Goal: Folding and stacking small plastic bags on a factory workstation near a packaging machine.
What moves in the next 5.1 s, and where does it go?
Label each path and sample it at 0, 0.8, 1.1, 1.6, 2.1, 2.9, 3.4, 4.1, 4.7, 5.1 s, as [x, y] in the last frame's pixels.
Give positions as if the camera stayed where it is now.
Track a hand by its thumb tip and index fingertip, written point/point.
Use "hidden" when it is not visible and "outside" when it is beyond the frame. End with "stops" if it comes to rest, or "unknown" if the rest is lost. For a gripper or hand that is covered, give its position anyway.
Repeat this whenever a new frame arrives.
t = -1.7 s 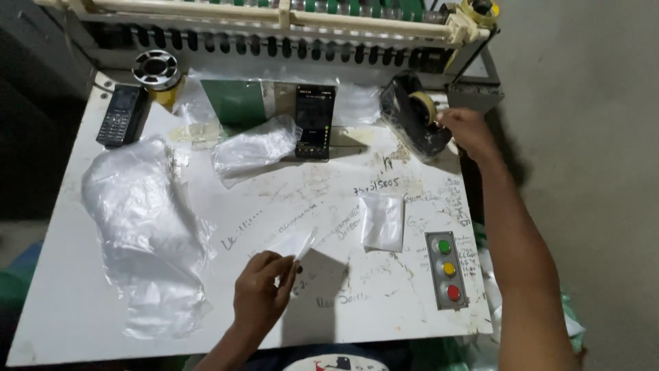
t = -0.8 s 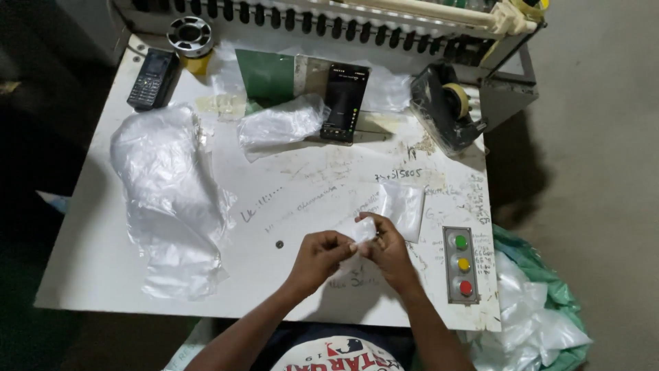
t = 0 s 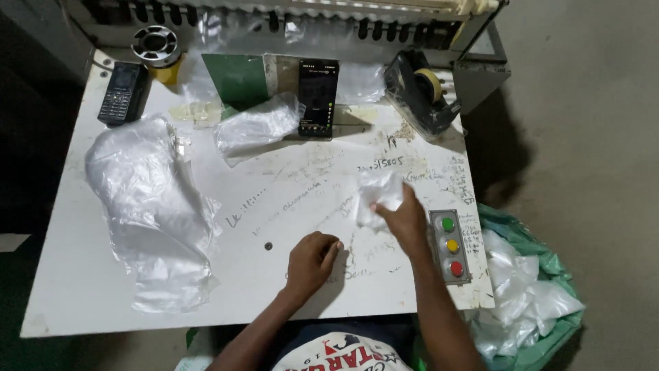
folded plastic bag packet: [379, 196] [516, 274] hidden hidden hidden hidden hidden hidden hidden hidden
folded plastic bag packet: [375, 208] [519, 280] hidden hidden hidden hidden hidden hidden hidden hidden
crinkled wrapped bundle of plastic bags: [258, 127] [276, 124] [335, 249] [327, 288] [323, 291] [318, 236] [308, 240] [322, 282] [258, 145] [258, 145]
stack of clear plastic bags: [194, 77] [194, 77] [194, 77] [194, 77] [194, 77] [194, 77] [194, 77] [194, 77] [194, 77] [207, 58]
stack of clear plastic bags: [361, 82] [361, 82] [361, 82] [361, 82] [361, 82] [361, 82] [361, 82] [361, 82] [361, 82] [342, 70]
left hand: [339, 239]/[337, 239] [262, 147]/[264, 146] [305, 233]/[311, 236] [323, 255]/[321, 256] [319, 267]/[312, 273] [302, 263]/[300, 237] [289, 251]/[280, 221] [308, 248]/[310, 249] [151, 67]/[174, 106] [214, 54]/[212, 70]
right hand: [372, 207]/[401, 184] [499, 272]/[513, 264] [347, 255]/[349, 226] [343, 256]/[336, 254] [324, 266]/[333, 268] [334, 215]/[321, 202] [284, 229]/[289, 195] [320, 253]/[316, 239] [379, 104]/[395, 114] [344, 89]/[351, 91]

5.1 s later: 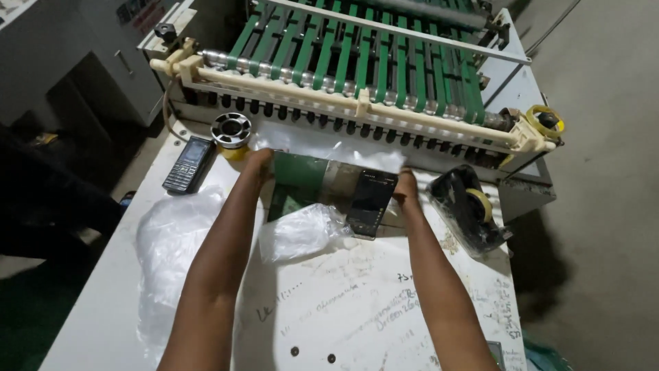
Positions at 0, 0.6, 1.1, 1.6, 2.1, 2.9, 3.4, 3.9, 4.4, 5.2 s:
stack of clear plastic bags: [273, 142] [263, 204] outside [356, 349] [333, 323] [377, 357] [446, 351] outside outside [384, 309]
stack of clear plastic bags: [387, 162] [426, 250] [435, 265] stops
single clear plastic bag: hidden hidden hidden hidden hidden [201, 360] outside [366, 335] [376, 353] [384, 310]
left hand: [279, 139]/[273, 150] [265, 221]/[251, 206] [360, 365]/[356, 363] [345, 360]/[345, 345] [324, 314]/[303, 292] [225, 343]/[215, 349] [325, 343]/[325, 345] [330, 336]/[345, 343] [380, 359]/[364, 355] [404, 368]/[403, 367]
right hand: [386, 178]/[392, 180] [423, 302]/[427, 254] [375, 359]/[395, 341] [375, 367]/[363, 360] [346, 343]/[340, 317] [374, 367]/[378, 345] outside/[447, 348] outside/[391, 370] outside/[402, 358] [408, 311]/[399, 313]

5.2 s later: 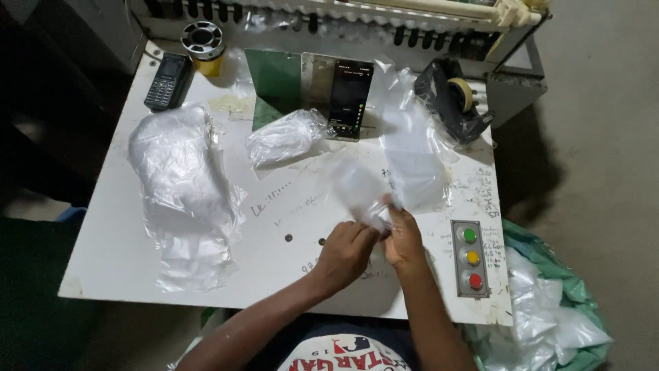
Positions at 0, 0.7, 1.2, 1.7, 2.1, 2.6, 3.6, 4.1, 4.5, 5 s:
stack of clear plastic bags: [362, 196] [359, 183] [327, 219] [306, 213] [351, 255] [335, 283] [332, 292] [300, 227] [305, 211] [325, 213]
single clear plastic bag: [362, 196] [359, 185] [326, 219] [305, 213] [350, 255] [334, 282] [331, 291] hidden hidden hidden
left hand: [378, 235]/[377, 236] [367, 231]/[369, 235] [325, 220]/[323, 198] [325, 234]/[324, 209] [332, 220]/[338, 224] [335, 256]/[333, 253] [318, 267]/[313, 267] [291, 229]/[290, 229] [312, 220]/[309, 217] [340, 227]/[338, 231]
right hand: [387, 199]/[380, 203] [391, 206]/[377, 205] [352, 195]/[342, 199] [328, 184]/[319, 167] [362, 261]/[362, 240] [343, 253]/[339, 250] [331, 263]/[341, 263] [491, 104]/[480, 110] [493, 119]/[493, 127] [340, 216]/[346, 231]

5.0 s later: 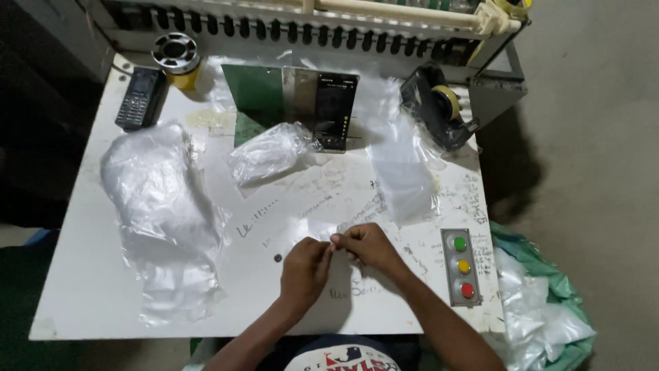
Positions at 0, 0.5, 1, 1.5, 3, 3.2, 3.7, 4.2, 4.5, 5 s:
stack of clear plastic bags: [314, 233] [260, 212] stops
stack of clear plastic bags: [401, 168] [396, 170] [382, 185] [370, 241] [351, 248] [357, 246] [458, 242] [378, 260] [364, 274] [370, 256]
single clear plastic bag: hidden hidden hidden hidden hidden [180, 280] [341, 261] [339, 253] [335, 246] [367, 234]
left hand: [330, 248]/[328, 251] [243, 218]/[209, 204] [317, 232]/[297, 210] [353, 236]/[351, 216] [232, 250]/[228, 242] [182, 260]/[170, 259] [327, 235]/[328, 249] [324, 268]/[321, 258] [329, 265]/[325, 262] [341, 248]/[357, 227]
right hand: [330, 238]/[337, 253] [397, 156]/[420, 141] [376, 185]/[394, 168] [372, 240]/[371, 232] [353, 254]/[358, 237] [361, 255]/[374, 228] [456, 249]/[467, 241] [391, 279]/[378, 250] [386, 306]/[372, 273] [377, 281]/[370, 251]

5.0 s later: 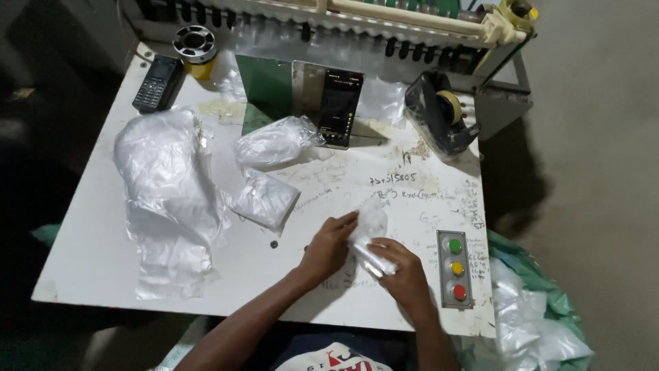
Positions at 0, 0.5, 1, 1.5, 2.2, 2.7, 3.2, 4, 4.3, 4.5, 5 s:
stack of clear plastic bags: [265, 200] [265, 200] [265, 200] [265, 200] [265, 200] [265, 200] [265, 200] [265, 200] [265, 200] [265, 200] [264, 213]
stack of clear plastic bags: [371, 250] [370, 213] [332, 223] [344, 230] [342, 273] [345, 295] [334, 268] [329, 215] [332, 217] [325, 228] [267, 206]
single clear plastic bag: [369, 229] [370, 213] [335, 226] [346, 233] [342, 273] [345, 295] hidden hidden hidden hidden hidden
left hand: [343, 241]/[359, 221] [380, 236]/[381, 236] [347, 259]/[354, 237] [349, 252]/[352, 226] [329, 249]/[322, 233] [338, 268]/[335, 269] [326, 253]/[320, 257] [343, 233]/[346, 234] [341, 234]/[340, 236] [314, 220]/[315, 223] [268, 206]/[248, 194]
right hand: [377, 275]/[371, 244] [389, 238]/[383, 233] [367, 236]/[355, 239] [370, 227]/[363, 209] [356, 257]/[354, 238] [349, 271]/[351, 269] [413, 226]/[396, 213] [449, 183]/[447, 184] [348, 227]/[353, 235] [327, 233]/[334, 203] [279, 227]/[277, 201]

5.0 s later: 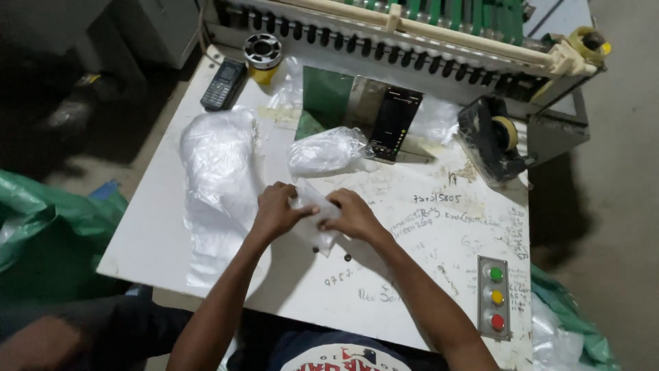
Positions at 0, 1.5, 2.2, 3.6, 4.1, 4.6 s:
crinkled wrapped bundle of plastic bags: [327, 150] [383, 255] [368, 291] [325, 171] stops
stack of clear plastic bags: [288, 85] [288, 85] [288, 85] [299, 73] [270, 84] [368, 285]
stack of clear plastic bags: [437, 121] [437, 121] [437, 121] [414, 96] [437, 162] [455, 197]
left hand: [317, 212]/[297, 198] [361, 258]/[358, 235] [358, 257]/[357, 258] [302, 91]/[296, 93] [275, 104]/[261, 93] [344, 246]/[345, 252]
right hand: [324, 234]/[325, 208] [340, 236]/[352, 207] [377, 259]/[373, 256] [414, 110]/[431, 107] [444, 202]/[439, 172] [372, 273]/[374, 251]

